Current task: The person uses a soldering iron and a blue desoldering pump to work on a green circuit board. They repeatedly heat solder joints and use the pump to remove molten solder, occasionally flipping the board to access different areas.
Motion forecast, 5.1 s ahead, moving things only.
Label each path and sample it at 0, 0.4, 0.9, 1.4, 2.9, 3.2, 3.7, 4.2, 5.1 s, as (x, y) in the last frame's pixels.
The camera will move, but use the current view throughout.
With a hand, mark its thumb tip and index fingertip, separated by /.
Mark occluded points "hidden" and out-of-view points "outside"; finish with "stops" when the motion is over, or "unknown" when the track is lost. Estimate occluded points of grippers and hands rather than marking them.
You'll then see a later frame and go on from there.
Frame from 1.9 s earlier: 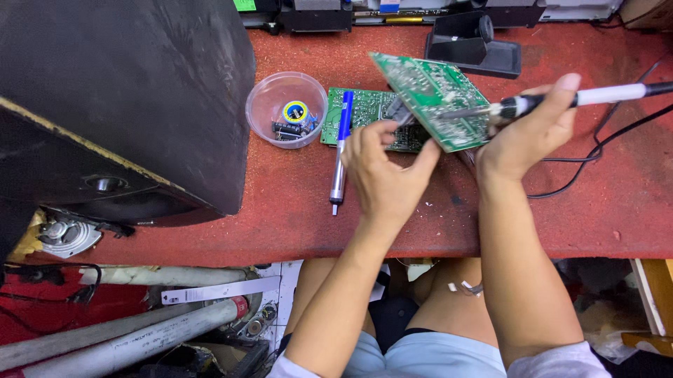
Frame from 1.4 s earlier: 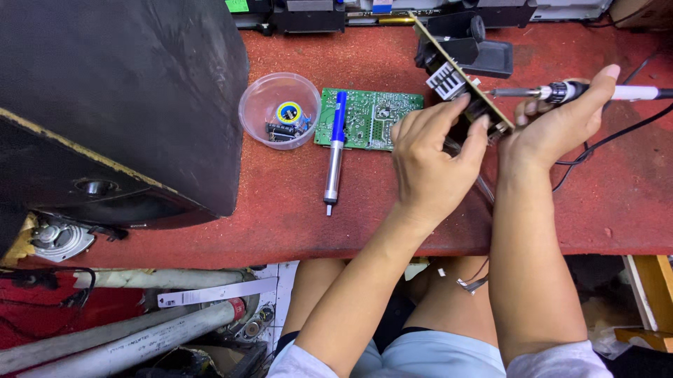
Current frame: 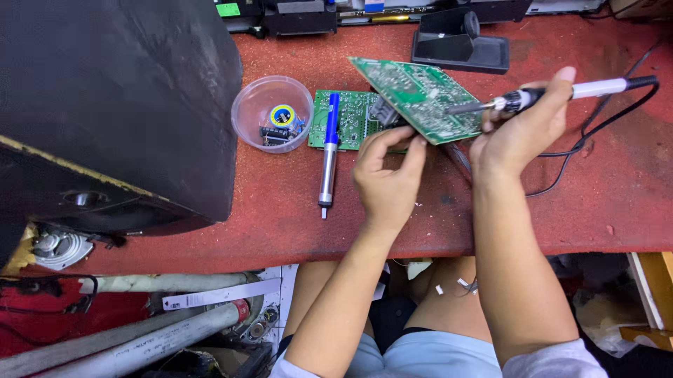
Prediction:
large green circuit board: (423, 99) (417, 103) (435, 83) (419, 100) (408, 117) stops
white and black soldering iron: (555, 94) (547, 97) (569, 84) (547, 96) (506, 113) (495, 115) stops
left hand: (418, 136)/(412, 129) (408, 143)/(405, 138) (444, 118)/(424, 110) (410, 145)/(395, 133) (387, 167)/(376, 158) (381, 172)/(366, 160) (376, 176)/(373, 170) stops
right hand: (573, 77)/(531, 97) (559, 81)/(519, 99) (595, 62)/(549, 82) (566, 76)/(525, 97) (490, 101)/(463, 118) (477, 103)/(455, 122) stops

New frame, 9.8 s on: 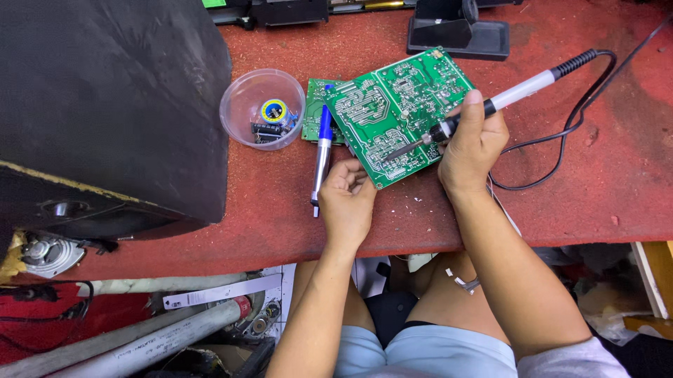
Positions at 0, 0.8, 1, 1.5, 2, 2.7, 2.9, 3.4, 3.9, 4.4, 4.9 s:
white and black soldering iron: (491, 104) (515, 99) (513, 99) (507, 100) (500, 99) (493, 100) (495, 100) (493, 101) (491, 101) stops
left hand: (378, 173)/(372, 163) (385, 166)/(372, 154) (384, 165)/(369, 153) (381, 167)/(372, 159) (378, 167)/(360, 152) (378, 167)/(366, 155) stops
right hand: (476, 94)/(451, 114) (505, 87)/(469, 104) (504, 86)/(469, 104) (497, 88)/(464, 105) (489, 88)/(459, 105) (480, 88)/(454, 107) (481, 89)/(453, 108) (479, 90)/(451, 109) (476, 91)/(449, 110) stops

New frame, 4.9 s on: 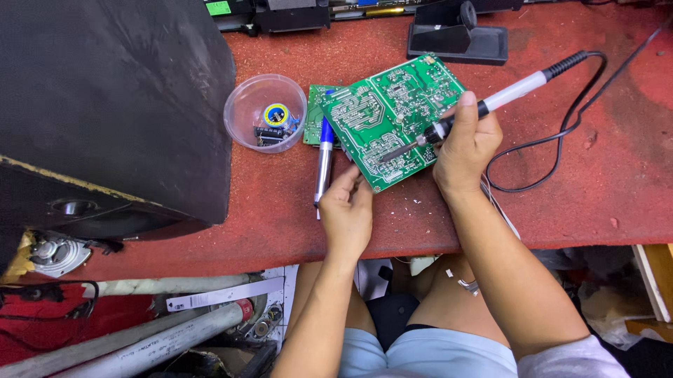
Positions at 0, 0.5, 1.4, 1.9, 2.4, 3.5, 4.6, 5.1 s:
blue and silver desoldering pump: (325, 153) (326, 153) (336, 149) (318, 124) (323, 125) (326, 134) (332, 129) (336, 131)
left hand: (370, 180)/(368, 160) (340, 162)/(316, 134) (295, 137)/(362, 172) (298, 129)/(344, 107) (294, 127)/(343, 119) (292, 131)/(348, 128) (328, 134)/(356, 119) (346, 138)/(360, 119)

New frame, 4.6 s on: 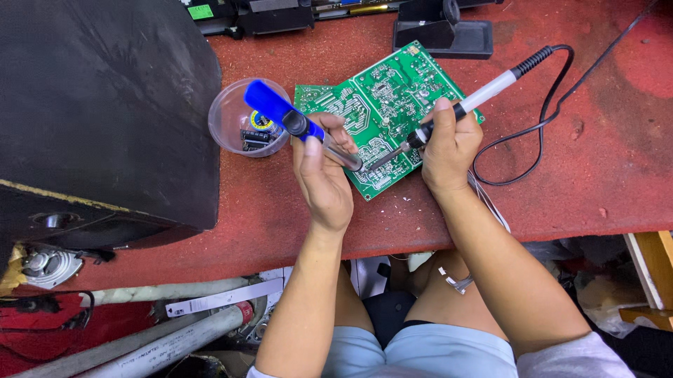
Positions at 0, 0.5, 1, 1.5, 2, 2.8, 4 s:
blue and silver desoldering pump: (312, 132) (317, 133) (334, 132) (353, 146) (374, 161) (307, 152) (320, 147)
left hand: (309, 137)/(337, 121) (327, 140)/(341, 120) (356, 145)/(361, 122) (372, 157)/(375, 124) (381, 174)/(388, 165) (313, 158)/(318, 121) (330, 151)/(315, 113)
right hand: (445, 98)/(427, 118) (447, 98)/(428, 117) (455, 96)/(433, 115) (460, 92)/(437, 112) (458, 92)/(436, 111) (451, 95)/(432, 115) (443, 97)/(426, 119)

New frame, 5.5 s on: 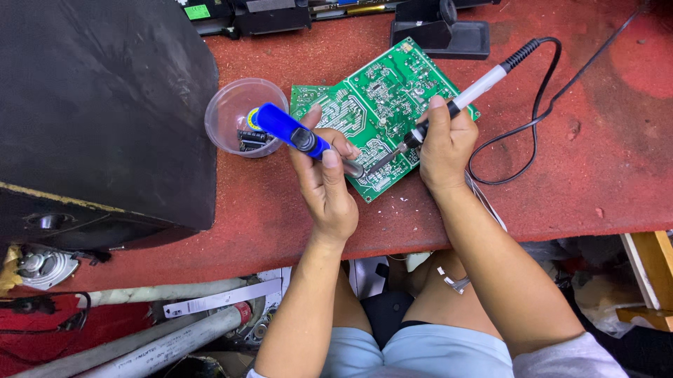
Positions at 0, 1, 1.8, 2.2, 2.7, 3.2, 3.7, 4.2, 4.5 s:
large green circuit board: (389, 118) (389, 118) (389, 118) (389, 118) (389, 118) (389, 118) (378, 113) (388, 103) (387, 95)
white and black soldering iron: (454, 105) (456, 105) (461, 103) (456, 103) (458, 103) (463, 102) (485, 100) (438, 141) (417, 165)
blue and silver desoldering pump: (318, 147) (331, 143) (302, 147) (291, 153) (286, 162) (300, 162) stops
left hand: (326, 152)/(313, 114) (334, 151)/(323, 114) (285, 151)/(288, 113) (281, 156)/(285, 117) (294, 158)/(289, 146) (341, 187)/(334, 182) (361, 173)/(354, 170) (367, 155)/(357, 141) (368, 141)/(354, 132)
right hand: (439, 97)/(424, 119) (441, 97)/(426, 117) (448, 94)/(430, 115) (441, 97)/(426, 117) (445, 94)/(428, 115) (448, 92)/(427, 115) (481, 86)/(448, 105) (389, 139)/(409, 109) (365, 160)/(385, 131)

